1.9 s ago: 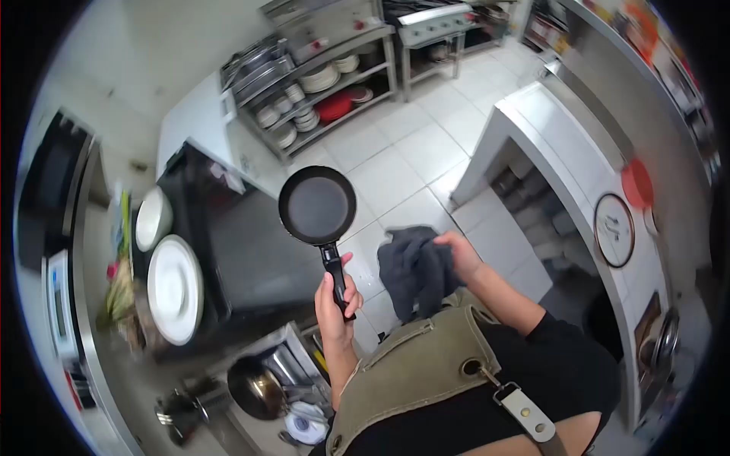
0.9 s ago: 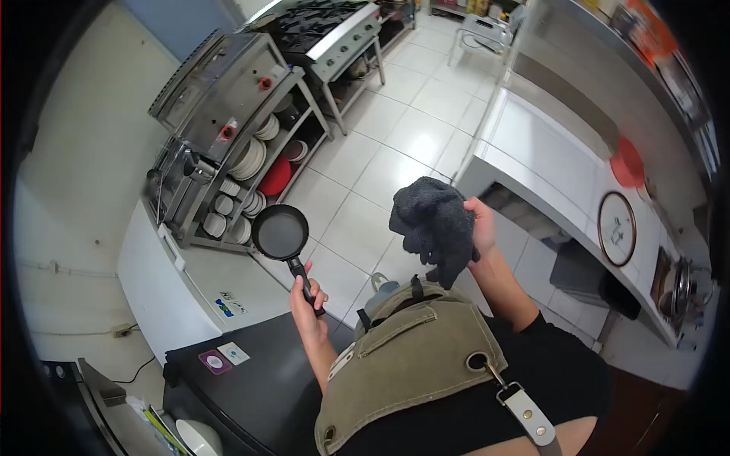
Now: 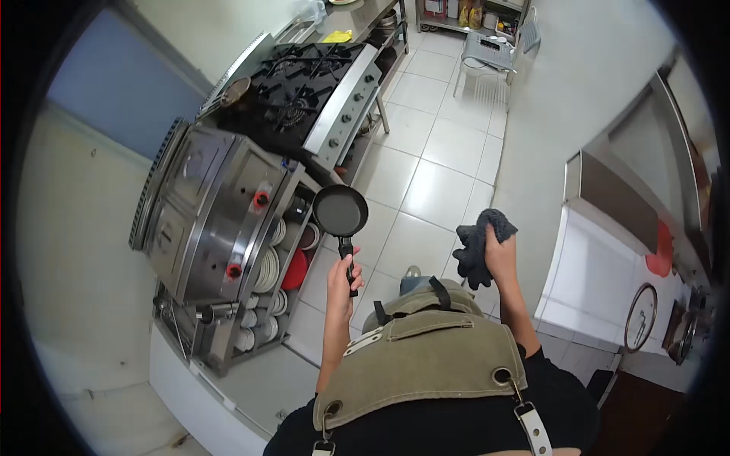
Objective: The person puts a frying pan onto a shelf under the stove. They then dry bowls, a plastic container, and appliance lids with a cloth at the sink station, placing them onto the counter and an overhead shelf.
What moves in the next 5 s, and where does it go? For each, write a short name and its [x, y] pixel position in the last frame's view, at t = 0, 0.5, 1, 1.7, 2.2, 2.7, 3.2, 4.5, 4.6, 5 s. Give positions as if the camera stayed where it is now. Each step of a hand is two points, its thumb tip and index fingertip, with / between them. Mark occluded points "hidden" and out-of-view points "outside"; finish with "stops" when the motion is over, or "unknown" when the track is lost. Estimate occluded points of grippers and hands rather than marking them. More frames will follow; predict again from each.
small black frying pan: [341, 214] [378, 105] [416, 45] [389, 131] [383, 149] [370, 151] [362, 149] hidden hidden hidden
dark gray cloth: [480, 246] [487, 184] [478, 98] [429, 114] [417, 109] [435, 123] [423, 127] stops
left hand: [349, 256]/[359, 249] [381, 126]/[387, 131] [414, 58]/[417, 62] [408, 138]/[406, 142] [403, 155]/[398, 154] [388, 155]/[385, 157] [382, 155]/[379, 159] [344, 136]/[337, 141] [345, 138]/[338, 142] [351, 144]/[342, 146]
right hand: [488, 222]/[485, 219] [480, 155]/[491, 174] [477, 95]/[478, 97] [434, 105]/[427, 111] [420, 101]/[416, 105] [440, 115]/[440, 120] [425, 118]/[425, 122] [427, 125]/[426, 129] stops

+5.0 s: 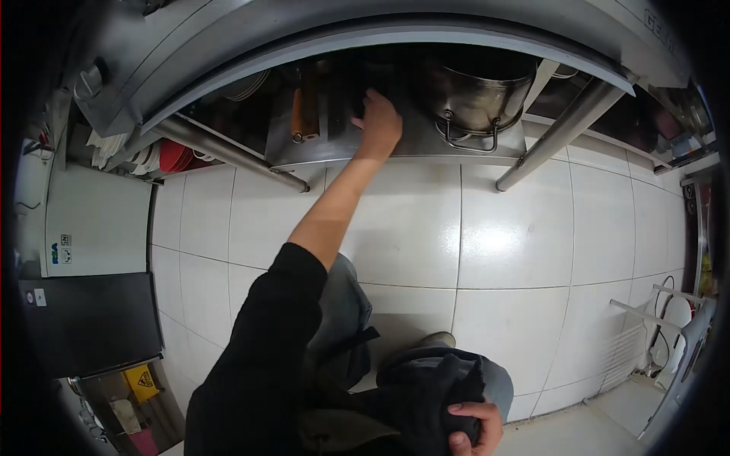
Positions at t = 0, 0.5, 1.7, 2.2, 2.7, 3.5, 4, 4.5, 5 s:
pan with wooden handle: [307, 107] [307, 107] [307, 107] [307, 107] [307, 107] [301, 91] [315, 101] [321, 110] [321, 110]
left hand: [391, 110]/[372, 92] [400, 118]/[379, 106] [392, 105]/[390, 110] [395, 119]/[371, 87] [359, 114]/[319, 69] [323, 125]/[287, 93] [343, 131]/[304, 100] [394, 163]/[385, 138] [368, 147]/[362, 122]
right hand: [451, 438]/[451, 409] [450, 430]/[447, 405] [453, 433]/[449, 407] [467, 430]/[462, 402] [463, 430]/[456, 402] [463, 425]/[456, 399] [456, 429]/[450, 402] [461, 430]/[454, 402] [464, 425]/[455, 398]

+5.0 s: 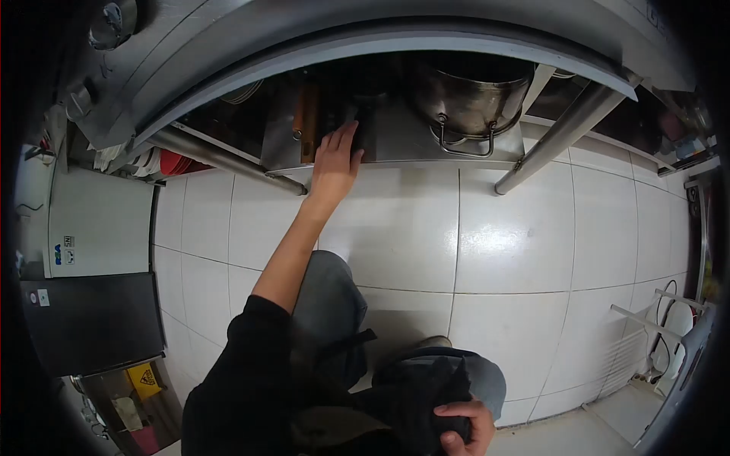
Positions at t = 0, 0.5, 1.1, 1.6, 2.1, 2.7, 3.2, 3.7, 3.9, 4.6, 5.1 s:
dark gray cloth: [437, 401] [443, 354] outside hidden hidden hidden [80, 385] hidden hidden hidden hidden
left hand: [361, 153]/[354, 127] [387, 273]/[387, 269] [311, 426]/[314, 410] [172, 427]/[181, 422] [101, 386]/[108, 384] [136, 411]/[145, 414] [156, 451]/[163, 449] outside outside [100, 422]/[98, 419] [102, 423]/[99, 417]
right hand: [443, 437]/[438, 409] [456, 339]/[446, 326] outside outside/[523, 451] [197, 289]/[198, 278] [91, 291]/[93, 292] [77, 380]/[78, 382] unknown

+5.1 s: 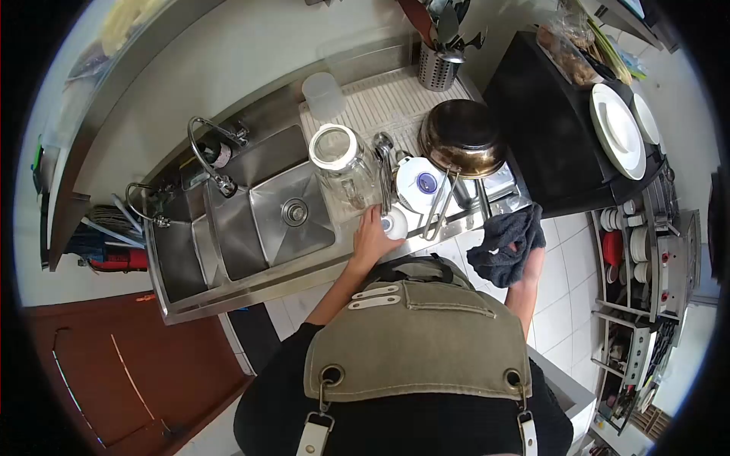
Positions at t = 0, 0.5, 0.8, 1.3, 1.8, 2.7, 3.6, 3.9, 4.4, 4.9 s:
dark gray cloth: [506, 245] [473, 236] [464, 232] [365, 240] [263, 234] [267, 241] [223, 230] [226, 245] [252, 230] [265, 248]
white ceramic bowl: [391, 225] [378, 232] [374, 235] [260, 223] [285, 234] [239, 235] [241, 232] [214, 214] [241, 183] [249, 202]
left hand: [400, 240]/[377, 205] [384, 252]/[369, 212] [377, 257]/[364, 220] [236, 237]/[250, 211] [254, 252]/[276, 222] [249, 270]/[209, 241] [199, 240]/[230, 213] [219, 237]/[190, 199] [235, 233]/[226, 207] [217, 236]/[227, 218]
right hand: [537, 218]/[522, 222] [503, 205]/[486, 210] [488, 204]/[470, 207] [378, 238]/[362, 226] [262, 244]/[248, 239] [248, 209]/[238, 210] [227, 238]/[210, 235] [209, 212]/[207, 215] [240, 173]/[237, 175] [252, 174]/[237, 187]

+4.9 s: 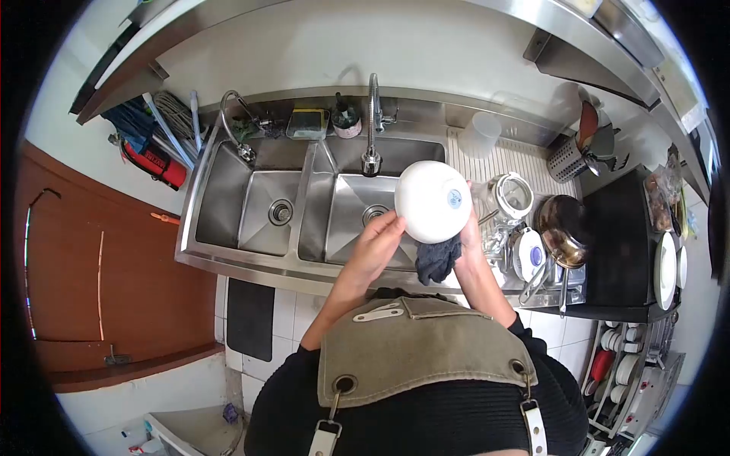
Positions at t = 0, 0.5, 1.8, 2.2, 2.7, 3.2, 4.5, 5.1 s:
dark gray cloth: [438, 258] [476, 204] [458, 245] [460, 253] [469, 252] [456, 254] [561, 335] [543, 311]
white ceramic bowl: [432, 202] [439, 208] [455, 184] [463, 195] [438, 211] [469, 243] [502, 296] [540, 292]
left hand: [400, 220]/[416, 206] [410, 233]/[422, 220] [448, 229]/[458, 217] [450, 232]/[442, 199] [406, 207]/[416, 200] [445, 244]/[449, 219] [489, 277]/[494, 266] [536, 273]/[532, 264]
right hand: [471, 182]/[434, 181] [508, 181]/[470, 167] [488, 195]/[460, 189] [492, 198]/[471, 195] [475, 224]/[471, 213] [455, 258]/[460, 240] [559, 328]/[555, 307] [534, 328]/[549, 303]

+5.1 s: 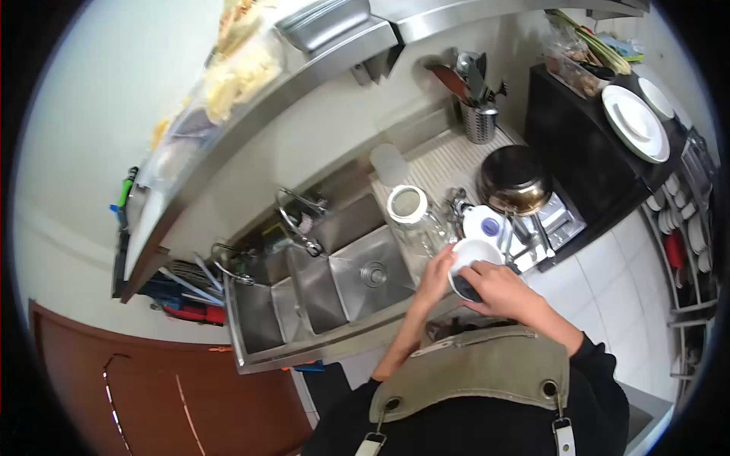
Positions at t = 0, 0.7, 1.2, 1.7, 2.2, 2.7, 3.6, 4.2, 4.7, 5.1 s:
dark gray cloth: [465, 285] [519, 248] [610, 199] [660, 163] [657, 160] [621, 234] [556, 265] [547, 269] [534, 276] [520, 258]
white ceramic bowl: [476, 264] [485, 220] [620, 138] [649, 114] [644, 111] [638, 114] stops
small white cup: [464, 273] [464, 273] [464, 273] [464, 273] [464, 273] [464, 273] [461, 272] [446, 274] [357, 284] [391, 277]
left hand: [451, 254]/[455, 245] [446, 218]/[459, 214] [478, 227]/[478, 218] [478, 237]/[471, 226] [476, 242]/[466, 227] [468, 245]/[464, 236] [469, 282]/[454, 261] [451, 278]/[431, 261] [348, 291]/[353, 274] [374, 277]/[395, 264]
right hand: [465, 305]/[466, 275] [511, 256]/[511, 234] [624, 177]/[628, 167] [654, 130]/[654, 128] [649, 129]/[646, 119] [624, 207]/[612, 192] [546, 250]/[537, 237] [539, 264]/[529, 240] [535, 281]/[521, 256] [522, 268]/[522, 239]

